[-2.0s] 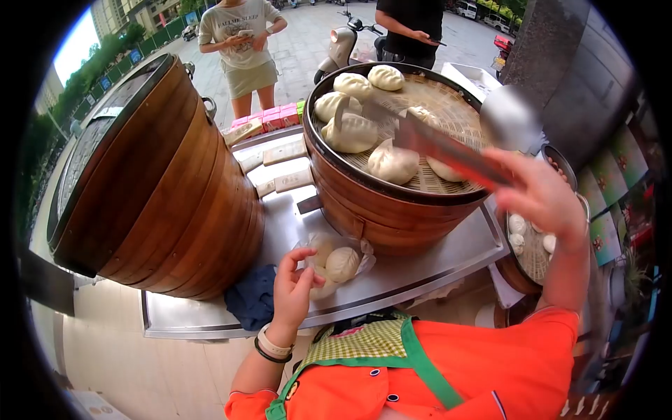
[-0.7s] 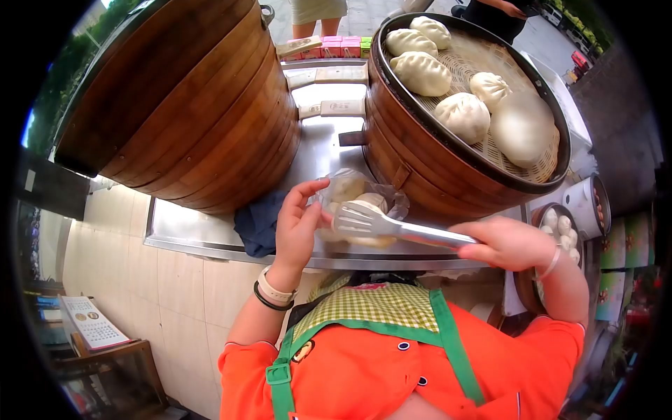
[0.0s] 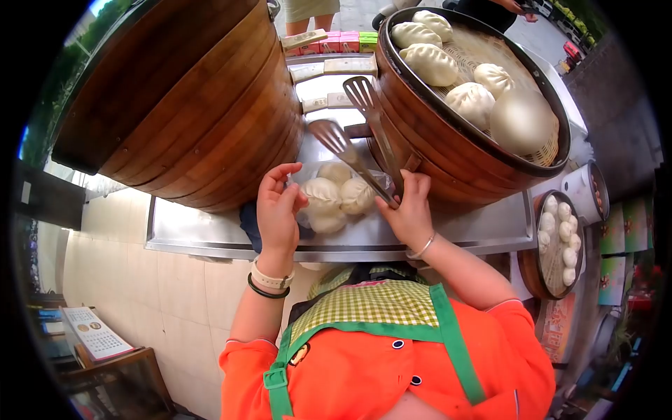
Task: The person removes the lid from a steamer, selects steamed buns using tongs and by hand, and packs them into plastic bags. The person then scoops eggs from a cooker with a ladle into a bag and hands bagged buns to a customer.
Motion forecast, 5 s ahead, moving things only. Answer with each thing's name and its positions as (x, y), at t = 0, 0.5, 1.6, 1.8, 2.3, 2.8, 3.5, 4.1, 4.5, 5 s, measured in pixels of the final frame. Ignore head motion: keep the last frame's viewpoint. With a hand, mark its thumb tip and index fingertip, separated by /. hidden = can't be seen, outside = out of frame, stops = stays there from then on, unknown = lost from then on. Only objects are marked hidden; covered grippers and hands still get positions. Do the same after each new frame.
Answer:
metal tongs: (368, 155) (404, 148) (417, 219) (443, 218) stops
clear plastic bag of buns: (336, 197) (333, 201) (326, 196) (326, 196) (338, 190) (360, 198) (346, 205) (341, 200) (343, 200) (348, 200)
pleated steamed bun: (319, 195) (319, 200) (305, 194) (303, 193) (323, 200) hidden hidden hidden hidden hidden
left hand: (295, 184)/(292, 166) (286, 187)/(284, 170) (273, 175)/(268, 157) (273, 175)/(267, 157) (280, 191)/(281, 177) (374, 166)/(381, 157) (372, 175)/(372, 172) (358, 158)/(363, 170) (355, 165)/(355, 171) (350, 173)/(362, 163)
right hand: (383, 203)/(405, 172) (379, 190)/(395, 168) (433, 238)/(442, 208) (376, 222)/(381, 184) (372, 155)/(369, 155) (387, 168)/(380, 159) (374, 170)/(377, 165) (369, 169)/(375, 169) (357, 171)/(358, 158) (365, 163)/(362, 166)

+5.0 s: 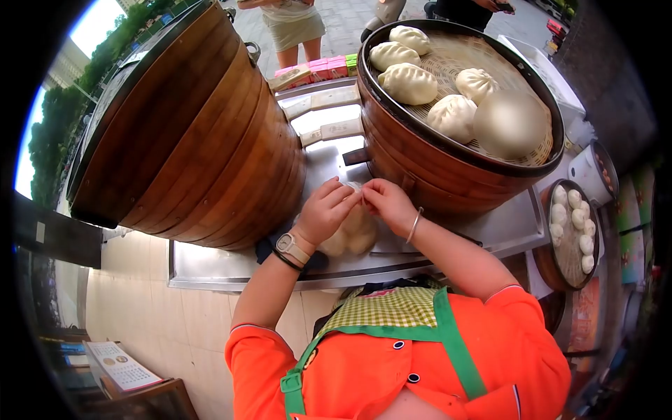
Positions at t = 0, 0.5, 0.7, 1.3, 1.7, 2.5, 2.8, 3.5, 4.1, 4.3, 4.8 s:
clear plastic bag of buns: (351, 229) (355, 230) (358, 233) (356, 229) (356, 228) (354, 228) (354, 227) (355, 219) (351, 233) (348, 227) (331, 212)
left hand: (349, 203)/(358, 193) (356, 190)/(360, 192) (367, 200)/(368, 197) (360, 197)/(351, 188) (359, 199)/(348, 188) (359, 200)/(356, 191) (358, 206)/(359, 200) (325, 206)/(318, 191) (332, 218)/(327, 200) (326, 209)/(326, 197) (316, 215)/(315, 200)
right hand: (362, 191)/(360, 194) (372, 196)/(375, 194) (368, 197)/(372, 193) (364, 196)/(368, 192) (365, 193)/(367, 190) (369, 196)/(365, 198) (365, 195)/(364, 199) (373, 203)/(378, 191) (330, 212)/(325, 209) (350, 212)/(339, 201) (415, 277)/(410, 273)

